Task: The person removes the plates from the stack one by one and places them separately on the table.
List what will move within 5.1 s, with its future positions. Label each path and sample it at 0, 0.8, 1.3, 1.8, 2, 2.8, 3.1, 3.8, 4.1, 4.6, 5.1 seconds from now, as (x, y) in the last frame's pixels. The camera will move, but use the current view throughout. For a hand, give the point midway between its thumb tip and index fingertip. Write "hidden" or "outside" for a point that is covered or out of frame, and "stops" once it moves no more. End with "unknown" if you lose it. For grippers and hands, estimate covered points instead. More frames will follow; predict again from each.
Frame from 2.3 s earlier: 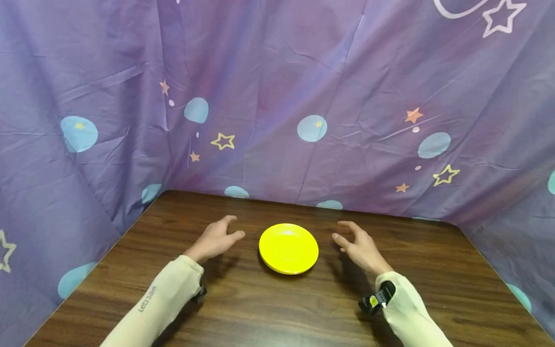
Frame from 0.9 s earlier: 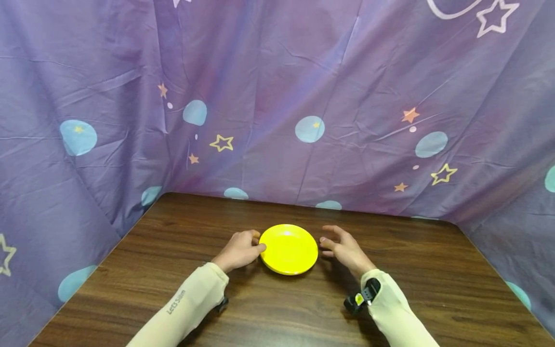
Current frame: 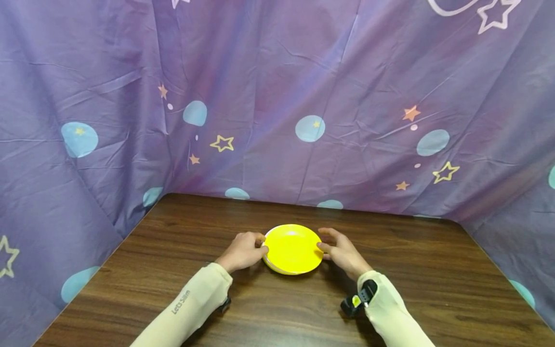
yellow plate: (294, 249) (304, 249) (312, 248) (326, 241) (332, 236) (341, 232) stops
right hand: (324, 236) (327, 242) (334, 239) (347, 237) (354, 234) (362, 233) (362, 231) (362, 232) (364, 228) (348, 231) (324, 245)

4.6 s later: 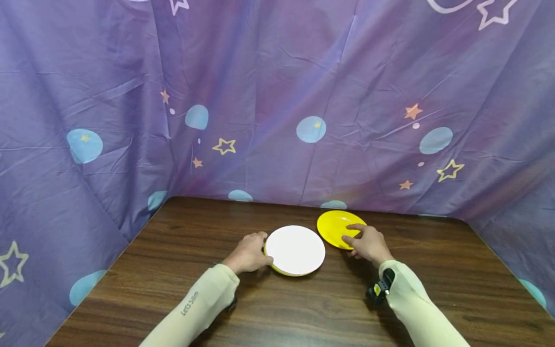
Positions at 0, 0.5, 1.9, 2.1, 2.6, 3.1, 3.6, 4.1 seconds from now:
white plate: (296, 250) (296, 250) (280, 250) (278, 249) (274, 243) (255, 223) (241, 218) (237, 219)
left hand: (278, 247) (278, 249) (273, 245) (270, 244) (268, 238) (250, 225) (237, 222) (235, 224)
right hand: (351, 231) (327, 246) (321, 247) stops

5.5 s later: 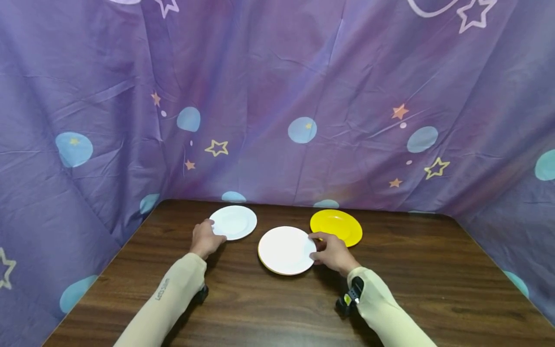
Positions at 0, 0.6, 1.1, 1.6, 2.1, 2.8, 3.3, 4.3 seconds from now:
white plate: (287, 250) (287, 250) (287, 250) (287, 250) (286, 251) (279, 254) (274, 254) (240, 256)
left hand: (228, 229) (233, 222) (251, 218) (267, 229) (272, 239) (269, 245) (265, 244) (234, 241)

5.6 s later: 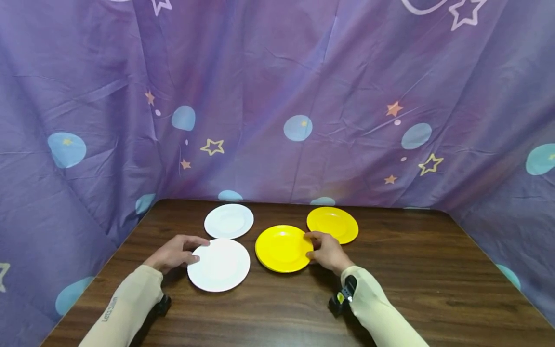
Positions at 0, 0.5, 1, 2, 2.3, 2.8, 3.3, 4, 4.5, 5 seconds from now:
white plate: (219, 265) (219, 267) (218, 267) (217, 267) (236, 269) stops
left hand: (215, 250) (214, 253) (213, 251) (211, 248) (209, 245) (209, 237) (229, 233) (262, 240) (266, 243) (267, 244)

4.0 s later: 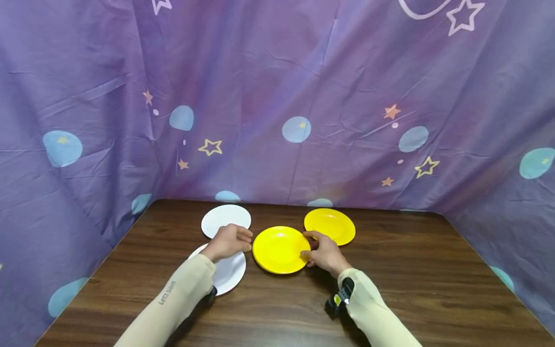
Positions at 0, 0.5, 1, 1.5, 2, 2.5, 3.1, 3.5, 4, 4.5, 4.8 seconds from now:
yellow plate: (282, 250) (282, 250) (283, 249) (286, 248) (290, 250) (298, 249) (308, 247) (321, 241) (342, 235) (364, 230) (375, 228)
right hand: (310, 242) (311, 243) (310, 244) (311, 245) (316, 244) (324, 243) (335, 242) (346, 238) (368, 235) (389, 233) (399, 234)

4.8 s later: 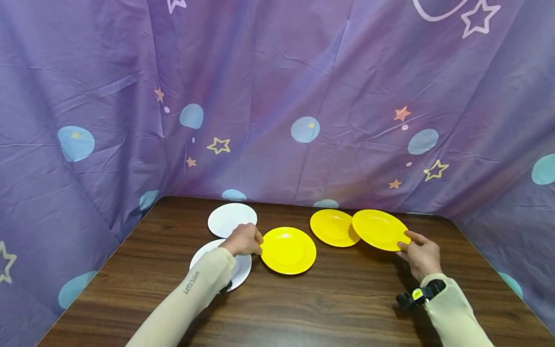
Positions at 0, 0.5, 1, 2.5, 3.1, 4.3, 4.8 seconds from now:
yellow plate: (382, 230) (395, 234) (395, 235) (391, 234) stops
right hand: (407, 237) (419, 243) (417, 243) (417, 240) (386, 222) (320, 246) (320, 246)

